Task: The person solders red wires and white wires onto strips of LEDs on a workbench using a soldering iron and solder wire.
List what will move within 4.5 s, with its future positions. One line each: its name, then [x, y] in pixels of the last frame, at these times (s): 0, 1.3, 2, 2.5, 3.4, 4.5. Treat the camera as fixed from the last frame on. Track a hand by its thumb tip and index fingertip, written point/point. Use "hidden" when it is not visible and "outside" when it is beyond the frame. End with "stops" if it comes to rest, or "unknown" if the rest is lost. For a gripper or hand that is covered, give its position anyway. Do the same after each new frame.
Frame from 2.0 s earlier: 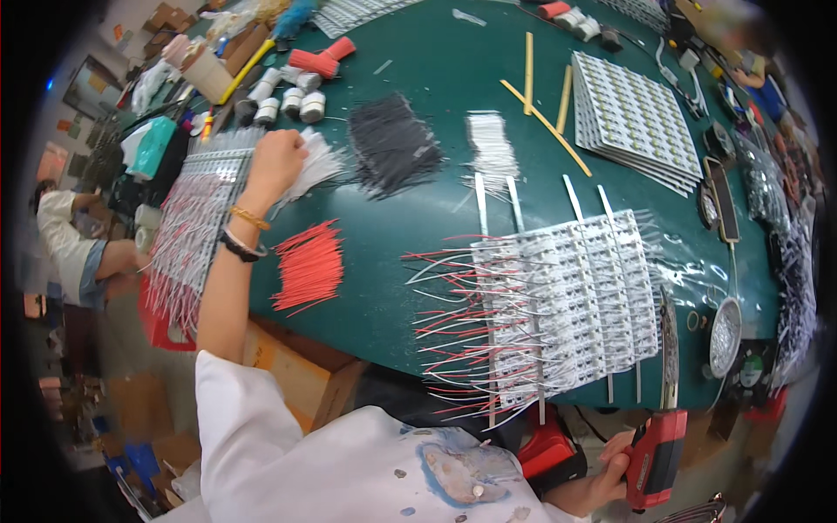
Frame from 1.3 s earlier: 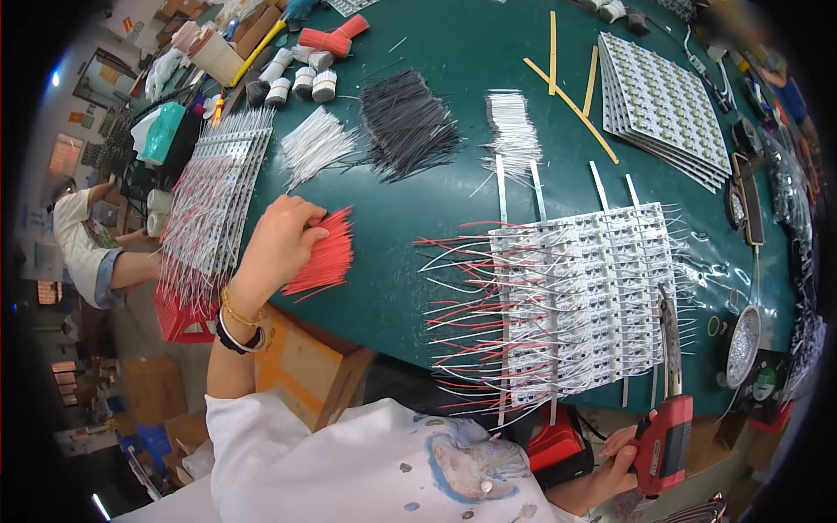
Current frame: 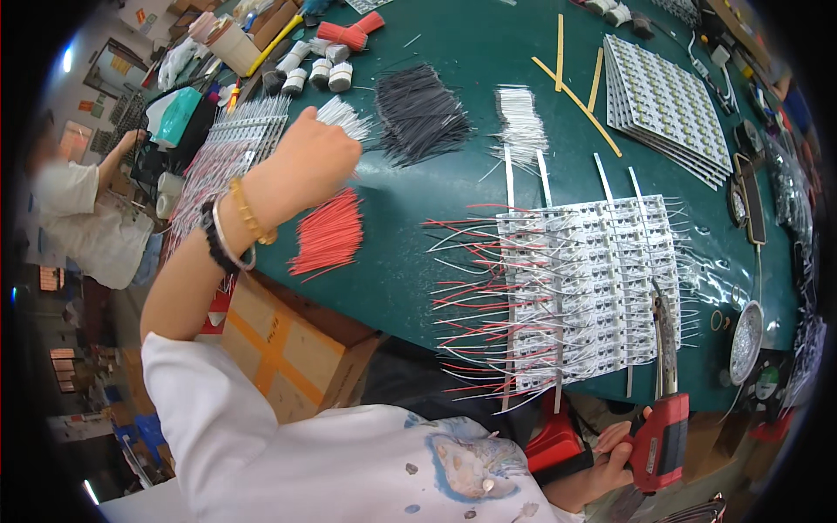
red soldering gun: [667, 408] [667, 413] [668, 414] [670, 423] [663, 317] [677, 348]
small bunch of red wires: hidden [326, 165] [331, 163] [467, 206] [549, 211] [492, 171]
left hand: [327, 166]/[326, 169] [312, 178]/[309, 175] [333, 156]/[326, 155] [474, 199]/[472, 195] [559, 213]/[545, 211] [508, 181]/[501, 178]
right hand: [627, 443]/[668, 414] [610, 451]/[661, 420] [623, 452]/[656, 419] [623, 464]/[667, 410] [654, 373]/[643, 337] [656, 400]/[650, 359]

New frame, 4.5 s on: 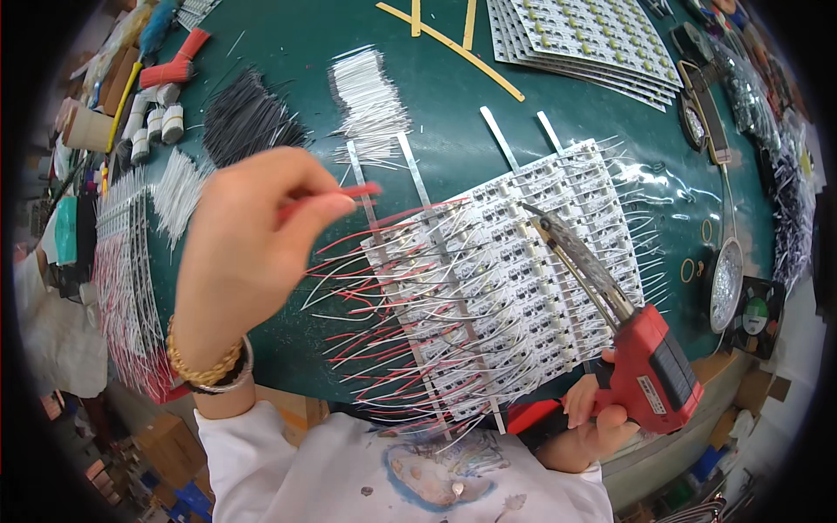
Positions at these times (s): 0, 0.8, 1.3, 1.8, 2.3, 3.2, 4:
red soldering gun: [642, 337] [606, 332] [638, 346] [622, 359] [604, 355] [618, 374] [608, 375]
small bunch of red wires: [327, 199] [442, 230] [445, 211] [453, 247] [455, 253] [458, 266] [458, 262]
left hand: [353, 203]/[343, 202] [456, 225]/[436, 227] [450, 219]/[436, 219] [463, 245]/[449, 246] unknown
right hand: [617, 420]/[611, 344] [596, 415]/[584, 352] [615, 426]/[604, 350] [600, 440]/[588, 363] [574, 431]/[579, 376] [592, 451]/[587, 374] [554, 432]/[581, 384]

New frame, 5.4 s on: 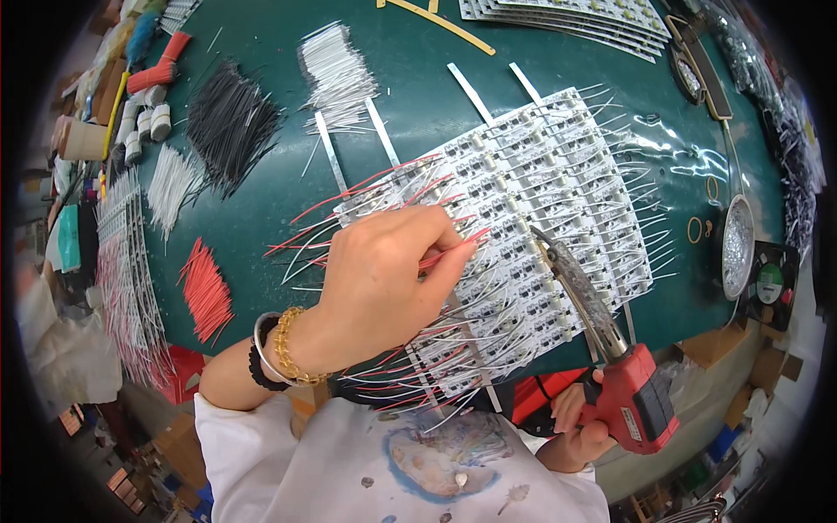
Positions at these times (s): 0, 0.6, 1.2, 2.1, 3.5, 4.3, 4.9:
red soldering gun: [628, 371] [600, 366] [622, 375] [607, 382] [600, 391] [625, 410] [606, 403]
small bunch of red wires: [450, 252] [455, 247] [456, 231] [461, 272] [492, 280] [502, 307] [501, 299]
left hand: [462, 250]/[442, 254] [467, 243]/[444, 248] [463, 238]/[441, 245] [472, 269]/[453, 271] [488, 284]/[469, 294] [497, 303]/[491, 313] [498, 297]/[482, 315]
right hand: [591, 442]/[592, 361] [564, 421]/[560, 392] [584, 449]/[590, 369] [575, 437]/[568, 404] [559, 438]/[558, 438] [596, 470]/[599, 396] [562, 448]/[568, 431]

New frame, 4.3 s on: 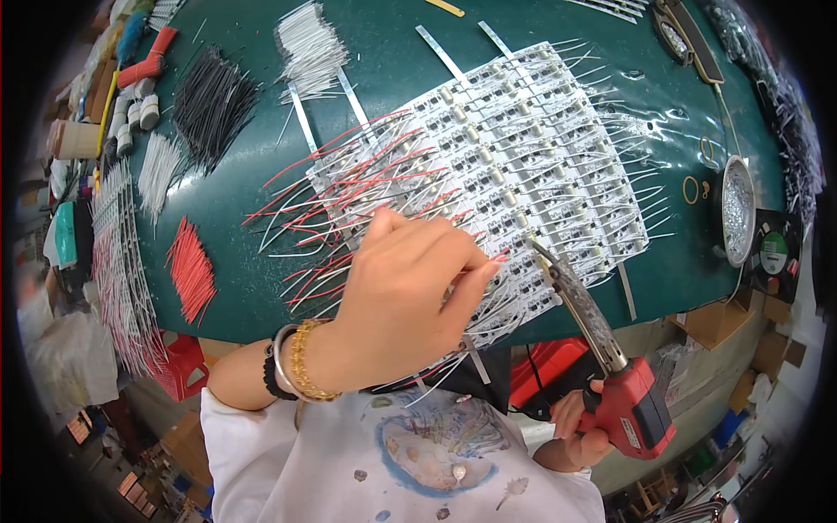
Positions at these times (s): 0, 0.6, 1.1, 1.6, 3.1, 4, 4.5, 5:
red soldering gun: [628, 384] [608, 378] [615, 384] [613, 394] [610, 401] [625, 396] hidden hidden
left hand: [477, 263]/[469, 272] [479, 258]/[461, 276] [482, 257]/[461, 274] [485, 278]/[473, 289] [494, 293]/[492, 303] [484, 293]/[480, 300] [191, 233]/[186, 223] [195, 250]/[189, 239]
right hand: [598, 452]/[599, 370] [562, 427]/[568, 410] [582, 455]/[582, 387] [588, 459]/[581, 402] [580, 455]/[586, 415] [590, 459]/[593, 384] unknown

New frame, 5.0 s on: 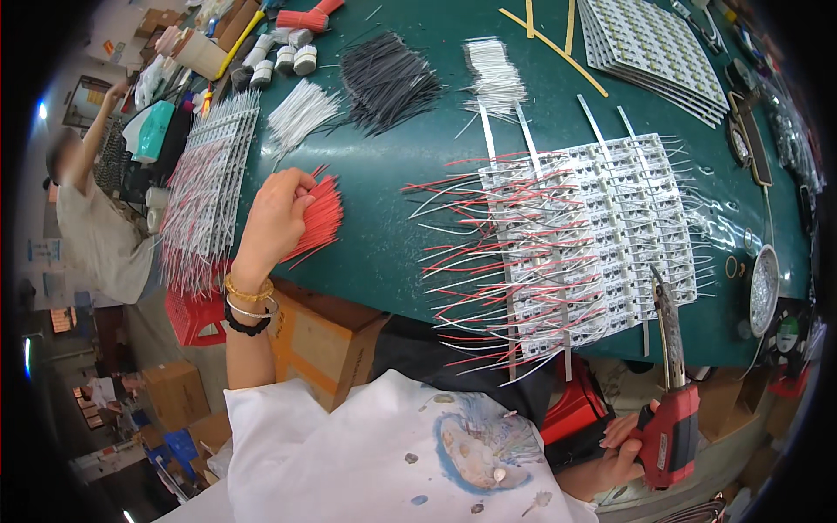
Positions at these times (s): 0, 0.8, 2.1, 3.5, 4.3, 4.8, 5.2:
red soldering gun: hidden [661, 437] [680, 433] [649, 378] [626, 365] [675, 373] [726, 303]
small bunch of red wires: [311, 179] [575, 325] [594, 324] [588, 135] [589, 172] [600, 246] [591, 102]
long flat metal strip: [629, 218] [629, 218] [629, 218] [603, 226] [594, 229] [598, 232] [591, 229]
left hand: [310, 199]/[308, 188] [556, 319]/[555, 318] [580, 328]/[574, 331] [587, 146]/[578, 141] [568, 193]/[586, 173] [578, 249]/[603, 223] [588, 110]/[573, 116]

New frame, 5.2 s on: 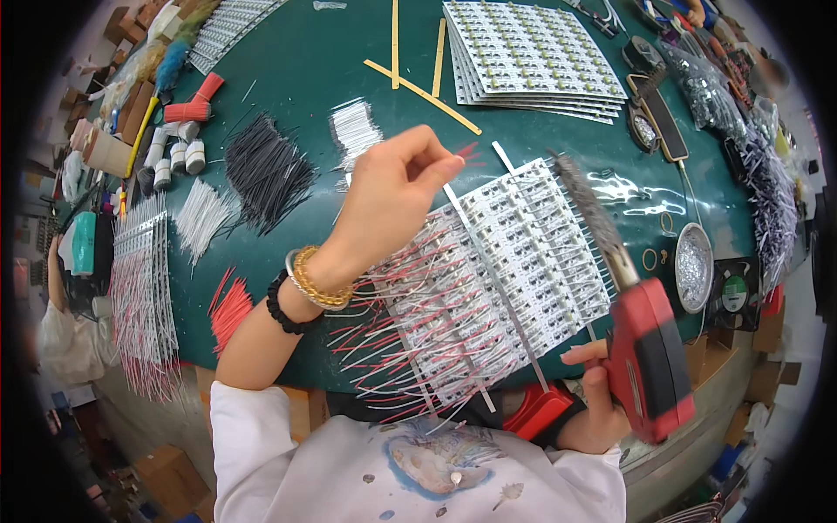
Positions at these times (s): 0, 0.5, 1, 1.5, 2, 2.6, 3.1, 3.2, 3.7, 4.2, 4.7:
red soldering gun: [640, 314] [600, 281] [595, 282] [613, 301] [598, 297] [601, 313] [609, 321] [603, 316] [593, 321] [613, 326] [603, 333]
small bunch of red wires: [459, 156] [460, 203] [456, 201] [461, 175] [466, 216] [466, 217] [479, 227] [479, 226] [482, 227] [489, 215] [488, 243]
left hand: [457, 166]/[442, 175] [465, 202]/[451, 206] [462, 203]/[446, 207] [462, 190]/[444, 197] [477, 215]/[460, 220] [475, 217]/[459, 218] [488, 229]/[477, 230] [488, 229]/[475, 231] [484, 232]/[470, 235] [484, 224]/[472, 226] [494, 248]/[478, 251]
right hand: [578, 369]/[584, 358] [589, 341]/[585, 303] [565, 349]/[581, 308] [597, 357]/[590, 316] [586, 356]/[581, 323] [567, 373]/[575, 349] [590, 380]/[587, 333] [588, 377]/[583, 333] [567, 382]/[577, 343] [592, 386]/[586, 339] [593, 393]/[581, 349]

